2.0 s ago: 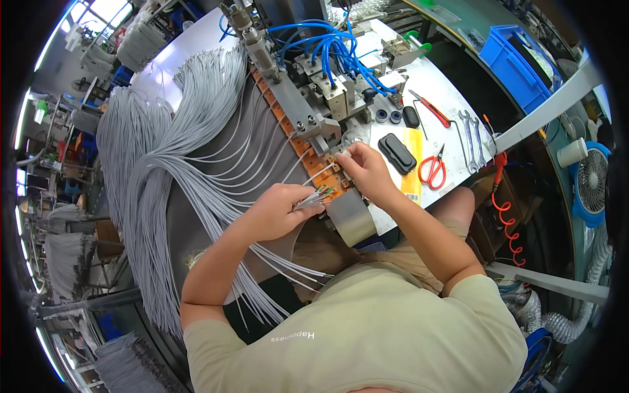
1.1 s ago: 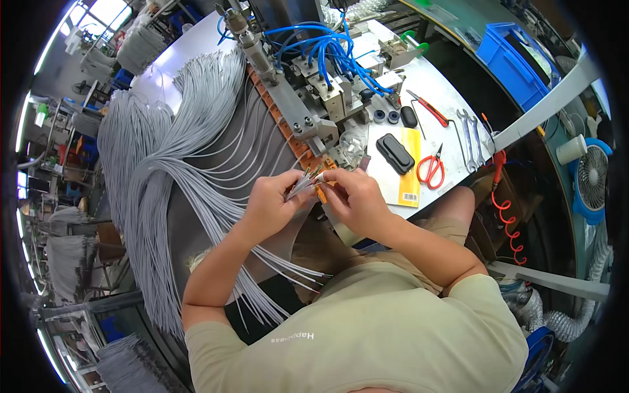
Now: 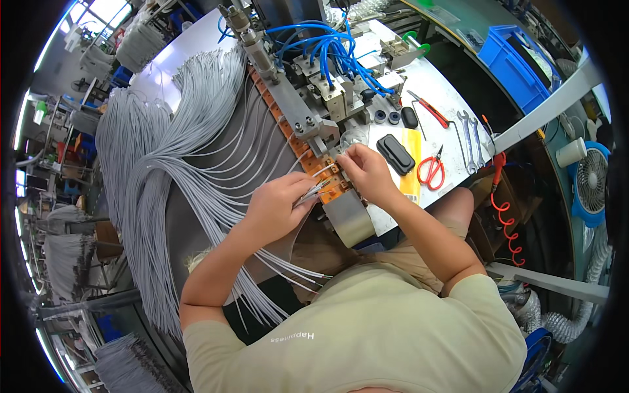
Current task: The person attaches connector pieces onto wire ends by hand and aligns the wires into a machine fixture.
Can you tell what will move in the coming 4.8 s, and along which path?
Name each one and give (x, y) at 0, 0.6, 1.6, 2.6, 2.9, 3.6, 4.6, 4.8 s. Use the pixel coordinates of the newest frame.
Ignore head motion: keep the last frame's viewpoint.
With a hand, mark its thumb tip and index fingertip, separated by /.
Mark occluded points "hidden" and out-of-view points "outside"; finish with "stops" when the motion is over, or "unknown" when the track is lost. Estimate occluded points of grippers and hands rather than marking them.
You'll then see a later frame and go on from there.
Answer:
bunch of grey wires: (307, 196) (305, 194) (298, 183) (302, 187) (303, 191) (312, 215) (303, 186) (304, 183)
left hand: (312, 201)/(315, 187) (308, 201)/(313, 183) (311, 190)/(313, 184) (308, 192)/(312, 180) (314, 194)/(314, 186) (323, 215)/(328, 204) (317, 191)/(316, 184) (314, 189)/(312, 181)
right hand: (338, 157)/(344, 161) (335, 157)/(343, 160) (330, 188)/(335, 183) (327, 186)/(327, 179) (325, 192)/(327, 186) (342, 155)/(349, 160) (327, 184)/(327, 177) (328, 187)/(327, 180)

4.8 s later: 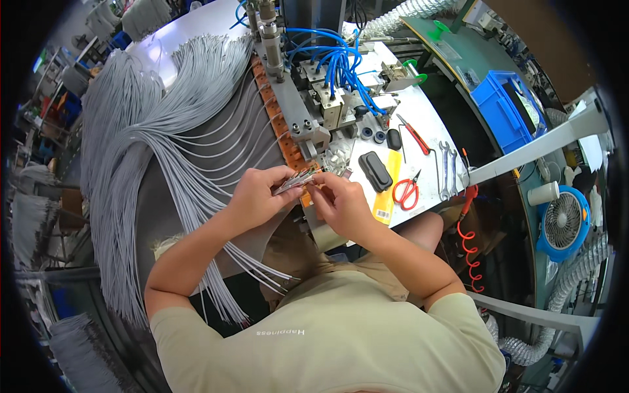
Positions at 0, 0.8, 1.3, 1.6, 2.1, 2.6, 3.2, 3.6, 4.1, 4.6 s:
bunch of grey wires: (288, 184) (289, 192) (290, 192) (287, 188) (289, 189) (289, 197) (283, 187) (285, 190) (288, 195) (290, 194)
left hand: (297, 191)/(296, 183) (295, 197)/(296, 188) (300, 199)/(299, 195) (300, 195)/(297, 196) (299, 191)/(300, 184) (299, 198)/(302, 186) (298, 193)/(298, 187) (294, 195)/(296, 188) (298, 200)/(302, 195) (297, 209)/(299, 198)
right hand: (310, 191)/(311, 185) (309, 203)/(312, 193) (313, 199)/(317, 193) (313, 191)/(319, 189) (312, 185)/(321, 183) (321, 163)/(326, 170) (311, 193)/(315, 186) (309, 197)/(312, 188) (310, 200)/(316, 190) (320, 163)/(326, 171)

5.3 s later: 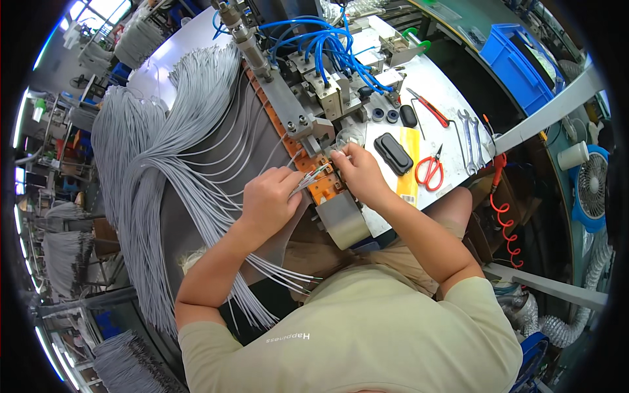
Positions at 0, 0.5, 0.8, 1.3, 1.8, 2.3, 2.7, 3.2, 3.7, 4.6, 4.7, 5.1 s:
bunch of grey wires: (301, 185) (289, 183) (295, 188) (294, 187) (296, 188) (293, 186) (300, 217) (298, 184) (298, 183) (292, 185) (298, 187) (290, 182)
left hand: (297, 191)/(301, 176) (304, 187)/(305, 184) (303, 192)/(305, 182) (301, 190)/(301, 182) (304, 193)/(299, 179) (303, 193)/(306, 191) (307, 213)/(316, 201) (296, 189)/(299, 178) (296, 188)/(297, 178) (304, 187)/(308, 181) stops
right hand: (332, 153)/(339, 159) (321, 197)/(325, 193) (319, 191)/(321, 183) (314, 190)/(316, 185) (315, 187)/(315, 187) (321, 193)/(321, 185) (333, 158)/(341, 159) (329, 154)/(337, 160) (329, 154)/(337, 162) (309, 390)/(320, 368) (309, 389)/(318, 370) (301, 265)/(297, 257)

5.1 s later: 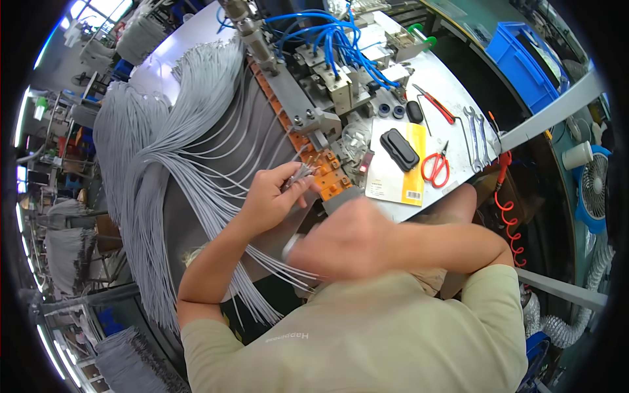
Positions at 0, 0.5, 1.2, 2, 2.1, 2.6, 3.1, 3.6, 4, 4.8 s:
bunch of grey wires: (295, 178) (297, 182) (297, 181) (303, 195) (305, 211) (277, 241) (296, 224) (307, 181) (307, 176) (305, 189)
left hand: (308, 182)/(312, 178) (310, 182)/(312, 173) (303, 184)/(306, 169) (311, 203)/(312, 190) (314, 214)/(315, 200) (338, 273)/(344, 258) (276, 224)/(288, 215) (317, 190)/(324, 190) (314, 183)/(320, 176) (312, 191)/(315, 185)
right hand: (307, 261)/(304, 254) (324, 181)/(324, 176) (320, 177)/(326, 172) (376, 157)/(379, 163) (407, 164)/(409, 171) (441, 225)/(443, 229) (416, 208)/(419, 203) (348, 179)/(353, 174) (332, 179)/(334, 173) (326, 188)/(326, 180)

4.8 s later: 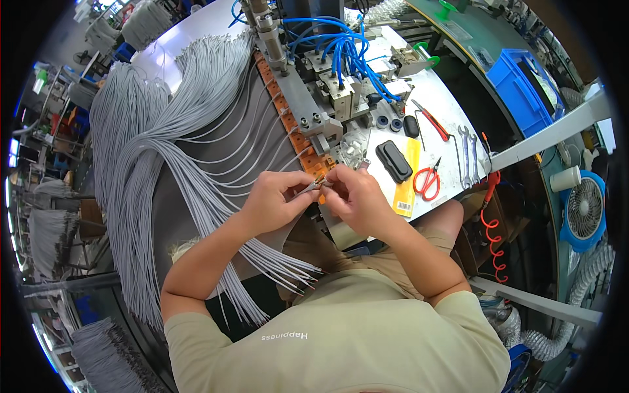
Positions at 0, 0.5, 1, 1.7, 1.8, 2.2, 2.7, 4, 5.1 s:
bunch of grey wires: (303, 191) (300, 188) (290, 184) (299, 182) (301, 183) (301, 184) (300, 184) (302, 182) (297, 191)
left hand: (311, 193)/(313, 188) (309, 195)/(314, 180) (297, 184)/(301, 174) (310, 187)/(313, 182) (311, 189)/(314, 182) (308, 188)/(311, 181) (308, 181)/(310, 171) (309, 187)/(312, 178) (315, 194)/(318, 182)
right hand: (325, 191)/(325, 184) (335, 172)/(342, 168) (337, 157)/(343, 163) (327, 185)/(330, 178) (326, 186)/(330, 178) (322, 190)/(327, 180) (325, 175)/(335, 172) (325, 185)/(326, 180) (335, 156)/(344, 161)

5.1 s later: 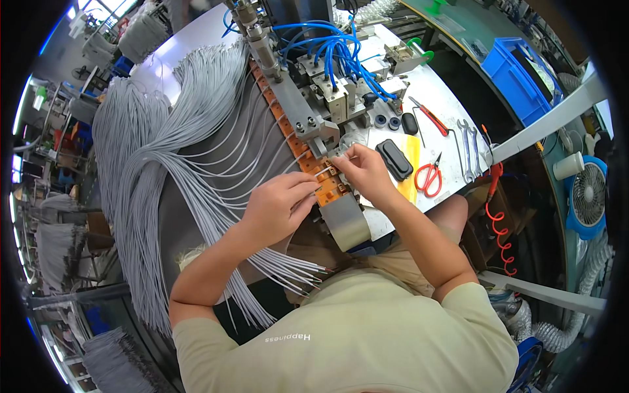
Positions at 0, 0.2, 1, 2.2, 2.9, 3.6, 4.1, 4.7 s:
left hand: (315, 198)/(317, 185) (315, 198)/(318, 185) (310, 192)/(312, 183) (313, 199)/(316, 185) (312, 194)/(315, 183) (314, 197)/(316, 189) (309, 194)/(312, 192) (299, 280)/(310, 261)
right hand: (334, 158)/(343, 163) (334, 159)/(341, 165) (325, 192)/(325, 186) (335, 157)/(342, 161) (328, 192)/(333, 185) (325, 191)/(326, 187) (323, 191)/(326, 184) (336, 159)/(341, 164)

